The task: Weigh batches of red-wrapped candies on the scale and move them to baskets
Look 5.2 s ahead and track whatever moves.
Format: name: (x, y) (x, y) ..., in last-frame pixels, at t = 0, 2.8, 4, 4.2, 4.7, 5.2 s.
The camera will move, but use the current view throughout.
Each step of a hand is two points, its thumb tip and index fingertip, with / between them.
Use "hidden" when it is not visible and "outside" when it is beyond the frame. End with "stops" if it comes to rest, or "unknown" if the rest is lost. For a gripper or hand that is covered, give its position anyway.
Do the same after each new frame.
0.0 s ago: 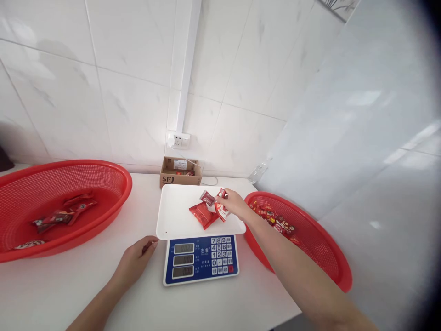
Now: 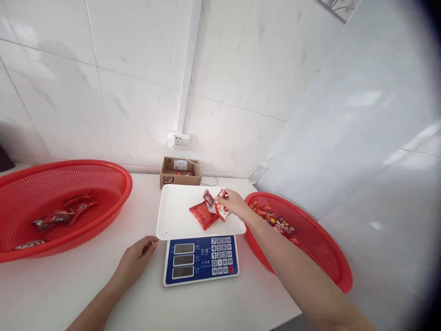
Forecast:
red and white KitKat packet: (222, 209) (193, 218) stops
small red and gold candy: hidden hidden (255, 228) (261, 271) (255, 273) (257, 261)

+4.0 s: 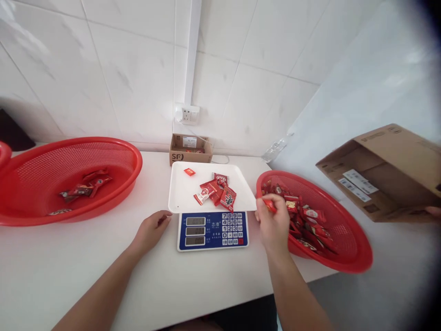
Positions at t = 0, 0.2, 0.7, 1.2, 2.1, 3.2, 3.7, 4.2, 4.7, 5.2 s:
red plastic basket: (69, 180) (69, 180) (69, 180) (69, 180) (69, 180) (50, 195) (18, 218) stops
red plastic basket: (3, 154) (3, 154) (3, 154) (3, 154) (3, 154) (97, 172) (111, 174) stops
small orange-red candy: (189, 172) (189, 172) (189, 172) (189, 172) (189, 172) (189, 172) (189, 172) (189, 172) (186, 168) (183, 164)
red and white KitKat packet: (203, 194) (203, 194) (203, 194) (203, 194) (203, 194) (203, 194) (203, 194) (203, 194) (198, 180) (173, 184)
small red and gold candy: (270, 205) (273, 245) (265, 246) (269, 236) hidden hidden hidden hidden hidden hidden
left hand: (171, 217)/(172, 218) (170, 217)/(172, 217) (170, 217)/(171, 217) (171, 217)/(171, 218) (133, 199)/(130, 193) unknown
right hand: (258, 200)/(259, 199) (263, 237)/(263, 238) (258, 240)/(256, 240) (264, 235)/(259, 233) (257, 239)/(253, 239) (254, 240)/(249, 241) (255, 241)/(250, 241) (255, 241)/(248, 242) (256, 244)/(248, 244) (257, 244)/(249, 244)

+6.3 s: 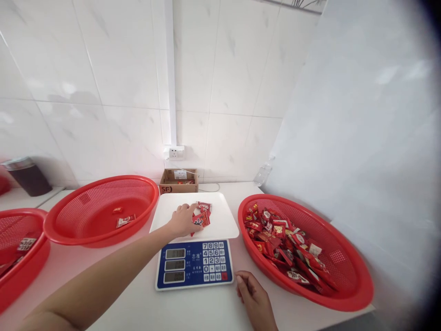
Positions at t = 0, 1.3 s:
bunch of red candy packets: (201, 215) (131, 212)
left hand: (201, 228)/(198, 208) (208, 210)/(207, 209)

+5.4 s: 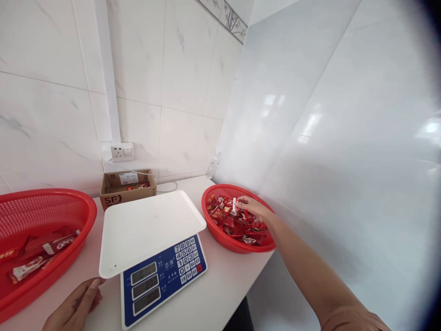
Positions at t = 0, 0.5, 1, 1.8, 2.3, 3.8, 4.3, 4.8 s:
red and white KitKat packet: (236, 206) (242, 196) (207, 202) (135, 234) stops
right hand: (235, 204)/(236, 203) (241, 191)/(243, 194) (211, 197)/(213, 197) (161, 203)/(159, 202) (163, 206)/(163, 200) (232, 230)/(229, 221) (234, 210)/(233, 209) (234, 215)/(235, 208)

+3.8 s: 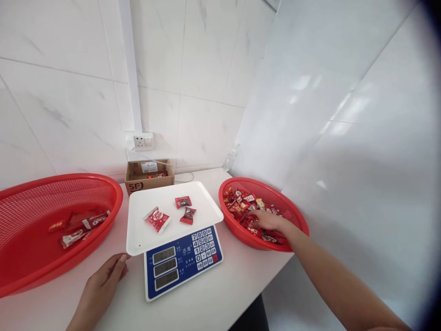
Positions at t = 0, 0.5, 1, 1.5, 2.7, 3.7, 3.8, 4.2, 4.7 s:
red KitKat packet with white ends: hidden (256, 206) (255, 211) (252, 219) (263, 221) (259, 228) (259, 227) (266, 225) (258, 215)
right hand: (250, 224)/(246, 215) (253, 204)/(251, 203) (254, 210)/(255, 203) (250, 216)/(252, 210) (259, 216)/(262, 207) (257, 217)/(252, 220) (258, 216)/(252, 219) (264, 214)/(258, 219) (246, 217)/(253, 205)

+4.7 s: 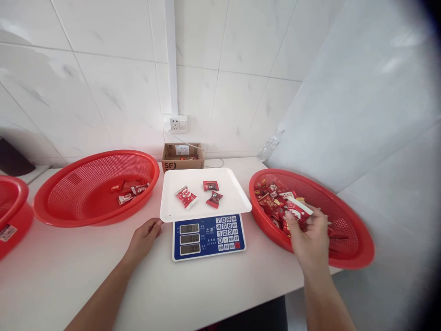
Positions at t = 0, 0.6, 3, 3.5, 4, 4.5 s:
red plastic basket: (98, 188) (98, 188) (98, 188) (96, 205) (95, 216) (95, 216)
red KitKat packet with white ends: (296, 213) (203, 197) stops
right hand: (280, 212)/(292, 201) (234, 209)/(234, 198) (249, 239)/(247, 235) stops

